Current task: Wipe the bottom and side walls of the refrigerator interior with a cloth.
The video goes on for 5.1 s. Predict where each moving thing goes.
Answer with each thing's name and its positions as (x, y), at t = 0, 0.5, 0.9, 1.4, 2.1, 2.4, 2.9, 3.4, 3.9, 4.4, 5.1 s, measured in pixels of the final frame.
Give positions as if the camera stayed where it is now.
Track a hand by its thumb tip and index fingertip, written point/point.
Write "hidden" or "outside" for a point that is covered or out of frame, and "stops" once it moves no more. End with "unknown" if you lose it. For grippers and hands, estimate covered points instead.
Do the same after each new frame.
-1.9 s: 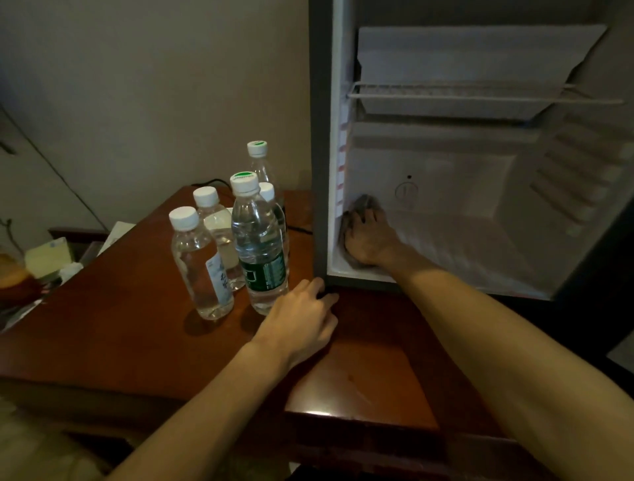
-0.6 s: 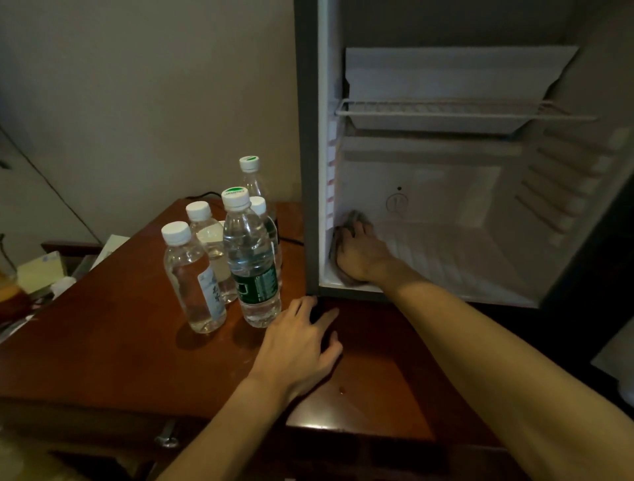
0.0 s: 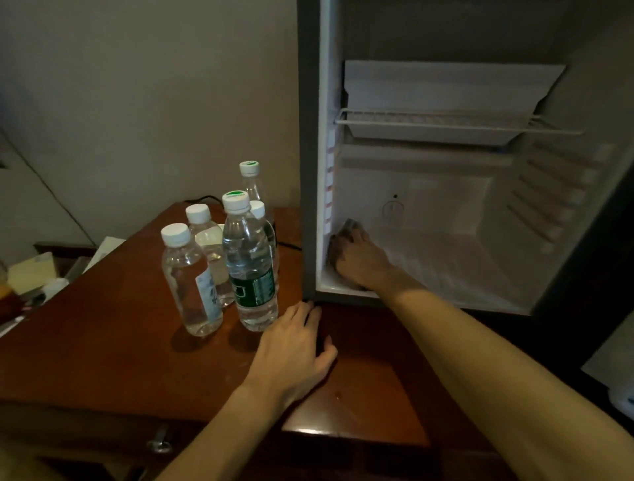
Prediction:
gray cleaning cloth: (348, 252) (348, 239) (351, 261) (348, 256) (346, 238) (347, 258) (366, 275) (374, 247) (419, 292) (428, 252) (445, 286)
left hand: (333, 332)/(322, 298) (334, 337)/(323, 303) (333, 341)/(321, 313) (332, 337)/(322, 303) (332, 339)/(323, 304) (335, 341)/(321, 311) (359, 328)/(355, 292) (357, 318)/(357, 278) (369, 318)/(370, 276) (375, 317)/(384, 273) (390, 299)/(382, 280)
right hand: (332, 248)/(337, 236) (332, 234)/(338, 227) (338, 262)/(335, 250) (331, 259)/(332, 241) (334, 234)/(338, 232) (333, 249)/(337, 244) (347, 295)/(351, 264) (360, 247)/(365, 237) (406, 305)/(412, 270) (421, 250)/(422, 239) (438, 288)/(436, 268)

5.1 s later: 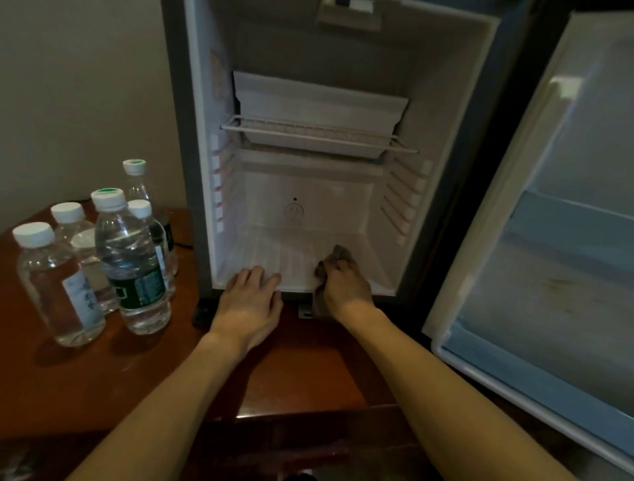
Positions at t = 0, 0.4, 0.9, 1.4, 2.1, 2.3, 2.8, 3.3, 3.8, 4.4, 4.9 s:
gray cleaning cloth: (333, 277) (327, 250) (334, 280) (330, 264) (352, 286) (354, 278) (351, 254) (359, 280) (353, 252) (363, 292) (350, 256)
left hand: (280, 290)/(277, 275) (278, 294)/(274, 285) (281, 290)/(278, 277) (279, 293)/(274, 279) (279, 293)/(275, 278) (279, 290)/(275, 276) (283, 295)/(278, 274) (284, 293)/(277, 273) (281, 299)/(274, 282) (283, 295)/(276, 275) (298, 288)/(295, 268)
right hand: (326, 279)/(326, 262) (316, 249)/(318, 242) (325, 292)/(325, 274) (325, 263)/(320, 252) (340, 295)/(342, 276) (350, 273)/(346, 260) (339, 253)/(341, 241) (353, 289)/(354, 268) (342, 249)/(343, 238) (356, 314)/(358, 289) (345, 260)/(343, 245)

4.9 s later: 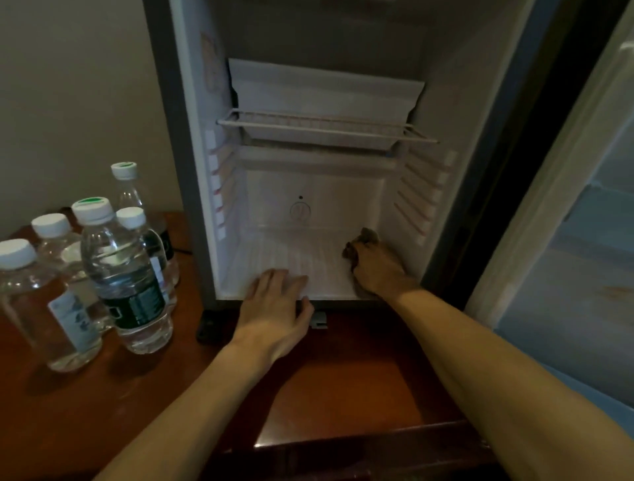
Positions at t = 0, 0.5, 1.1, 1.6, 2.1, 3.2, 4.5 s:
gray cleaning cloth: (364, 257) (370, 266) (366, 255) (376, 281) (362, 242) stops
right hand: (358, 262)/(355, 245) (370, 286)/(373, 265) (357, 254)/(353, 242) (370, 307)/(367, 280) (352, 241)/(348, 224) (348, 242)/(349, 231) (348, 234)/(351, 228)

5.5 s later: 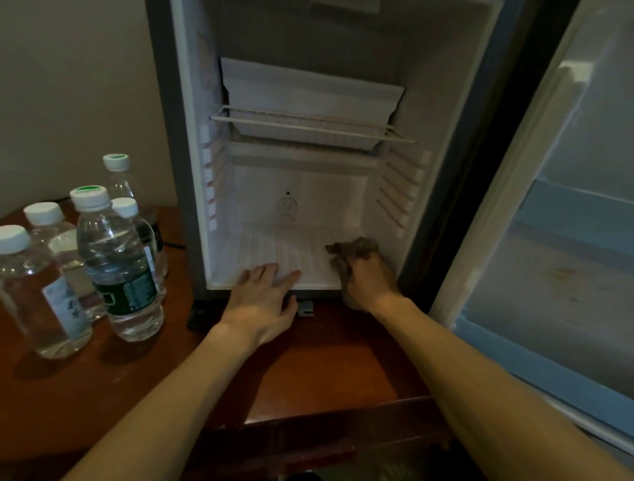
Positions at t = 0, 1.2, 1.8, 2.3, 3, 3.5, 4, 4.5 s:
gray cleaning cloth: (356, 264) (359, 269) (346, 238) (360, 272) (344, 240) (357, 266) (342, 268) (334, 241)
right hand: (343, 263)/(338, 253) (347, 278)/(348, 277) (337, 235)/(337, 234) (358, 282)/(359, 284) (333, 236)/(338, 237) (352, 292)/(350, 270) (331, 280)/(330, 273) (322, 242)/(324, 234)

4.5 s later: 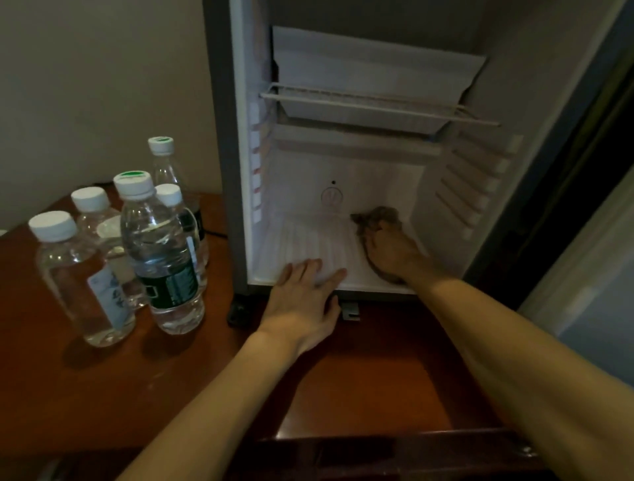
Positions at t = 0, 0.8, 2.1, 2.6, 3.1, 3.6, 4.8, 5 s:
gray cleaning cloth: (380, 236) (383, 253) (378, 251) (372, 242) (387, 274) (372, 235) (373, 242) (371, 234)
right hand: (367, 237)/(368, 228) (373, 258)/(373, 247) (369, 260)/(367, 244) (363, 240)/(364, 233) (390, 310)/(390, 310) (358, 230)/(362, 231) (366, 241)/(368, 239) (357, 230)/(359, 227)

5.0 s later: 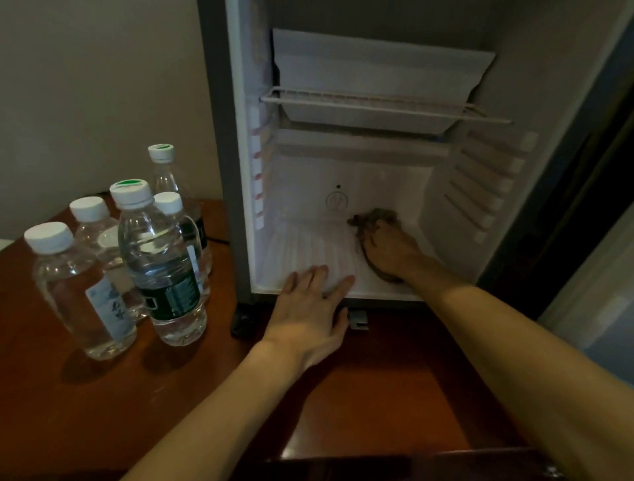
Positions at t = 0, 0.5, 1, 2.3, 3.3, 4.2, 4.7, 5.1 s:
gray cleaning cloth: (378, 238) (383, 263) (383, 260) (379, 253) (379, 278) (365, 255) (366, 266) (354, 234)
left hand: (348, 304)/(352, 266) (350, 306)/(351, 269) (350, 305)/(349, 268) (352, 305)/(350, 270) (353, 308)/(353, 273) (337, 297)/(325, 261) (310, 298)/(303, 267) (312, 289)/(305, 267)
right hand: (364, 234)/(366, 230) (381, 275)/(378, 274) (375, 262)/(372, 259) (367, 254)/(369, 246) (377, 313)/(380, 308) (351, 266)/(351, 264) (352, 275)/(353, 273) (343, 230)/(346, 234)

